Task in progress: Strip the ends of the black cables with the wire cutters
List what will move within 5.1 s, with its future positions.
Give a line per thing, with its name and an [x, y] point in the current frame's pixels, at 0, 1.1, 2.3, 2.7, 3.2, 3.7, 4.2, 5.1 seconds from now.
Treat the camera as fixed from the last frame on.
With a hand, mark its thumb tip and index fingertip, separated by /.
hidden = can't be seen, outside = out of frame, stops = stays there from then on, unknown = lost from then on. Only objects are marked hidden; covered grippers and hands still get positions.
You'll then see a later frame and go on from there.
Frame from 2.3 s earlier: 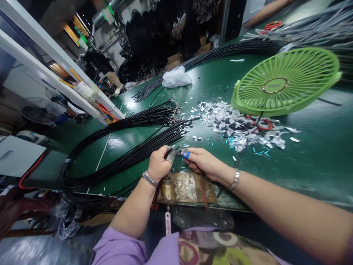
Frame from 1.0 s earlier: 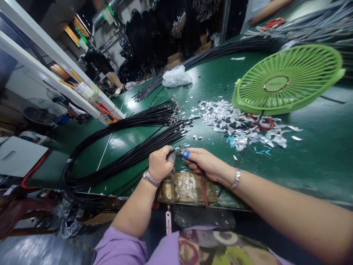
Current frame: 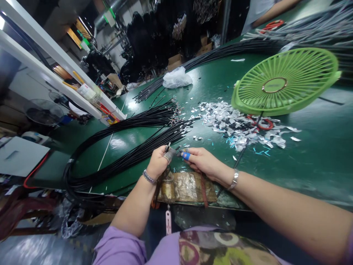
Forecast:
small wire cutters: [190, 158] [191, 154] [189, 157] [188, 156] [182, 160] [189, 151] [190, 151] [191, 162]
black cable: [167, 152] [166, 153] [167, 153] [167, 154] [165, 161] [175, 159] stops
left hand: [178, 150]/[173, 155] [176, 151]/[174, 153] [177, 150]/[173, 155] [175, 153]/[173, 157] [167, 161]/[168, 169] [177, 161]/[180, 161] [183, 158]/[180, 163] [168, 161]/[173, 155]
right hand: [177, 155]/[187, 160] [179, 148]/[185, 154] [177, 154]/[186, 161] [178, 157]/[188, 163] [178, 160]/[179, 165] [178, 152]/[188, 159] [180, 152]/[186, 159] [178, 157]/[185, 164]

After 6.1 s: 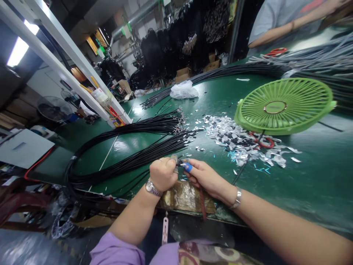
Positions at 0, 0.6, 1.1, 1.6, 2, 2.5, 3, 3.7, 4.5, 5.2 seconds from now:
small wire cutters: [191, 170] [191, 169] [191, 169] [190, 168] [190, 168] [190, 168] [188, 167] [188, 162] [191, 159] [189, 159]
black cable: [175, 164] [176, 164] [172, 160] [172, 160] [174, 161] [172, 160] [167, 159] [174, 166] [178, 165] [173, 162]
left hand: [171, 166]/[176, 164] [172, 166]/[176, 163] [176, 160]/[178, 161] [177, 160]/[177, 162] [174, 162]/[177, 161] [177, 160]/[176, 165] [178, 157]/[175, 164] [184, 169]/[184, 174] [176, 169]/[182, 164] [184, 164]/[179, 170]
right hand: [179, 164]/[183, 170] [179, 165]/[186, 170] [179, 163]/[185, 170] [178, 163]/[185, 169] [179, 162]/[186, 170] [179, 163]/[189, 172] [180, 167]/[188, 173] [180, 163]/[185, 166] stops

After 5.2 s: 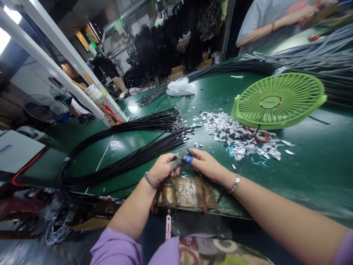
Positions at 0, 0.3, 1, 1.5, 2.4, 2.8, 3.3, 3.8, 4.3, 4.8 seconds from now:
black cable: [173, 160] [173, 159] [174, 156] [175, 161] [175, 159] [174, 160] [172, 157] [171, 153] stops
left hand: [185, 160]/[179, 168] [183, 160]/[182, 167] [183, 158]/[180, 162] [185, 164]/[177, 174] [177, 163]/[181, 159] [184, 162]/[179, 169] [182, 158]/[180, 162] [180, 154]/[176, 157] stops
right hand: [181, 159]/[188, 162] [181, 157]/[185, 162] [180, 155]/[183, 163] [177, 156]/[184, 169] [180, 165]/[183, 161] [183, 156]/[184, 165] [182, 152]/[184, 163] [181, 154]/[184, 167] [180, 155]/[182, 166] [179, 156]/[184, 165]

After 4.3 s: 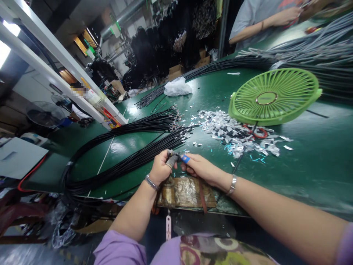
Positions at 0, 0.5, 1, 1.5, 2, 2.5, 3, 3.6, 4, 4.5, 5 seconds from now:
small wire cutters: [188, 161] [188, 161] [188, 171] [202, 145] [191, 155] [193, 152] [194, 150] [192, 154] [198, 148] [192, 160] [194, 154]
black cable: [171, 155] [170, 154] [175, 168] [166, 156] [175, 162] [174, 158] [171, 156] [174, 160] [172, 161] [175, 166] [174, 165]
left hand: [178, 156]/[176, 161] [177, 154]/[174, 159] [185, 174]/[177, 177] [175, 157]/[173, 161] [184, 164]/[177, 169] [185, 161]/[178, 163] [183, 158]/[177, 159] [183, 164]/[177, 167] [181, 165]/[179, 166] [184, 172]/[181, 174] [182, 169]/[181, 170]
right hand: [177, 156]/[180, 167] [178, 156]/[183, 165] [192, 174]/[190, 178] [198, 148]/[196, 148] [184, 157]/[190, 161] [180, 158]/[185, 159] [184, 157]/[183, 153] [181, 164]/[187, 163] [184, 156]/[190, 157] [185, 163]/[194, 167] [186, 164]/[190, 161]

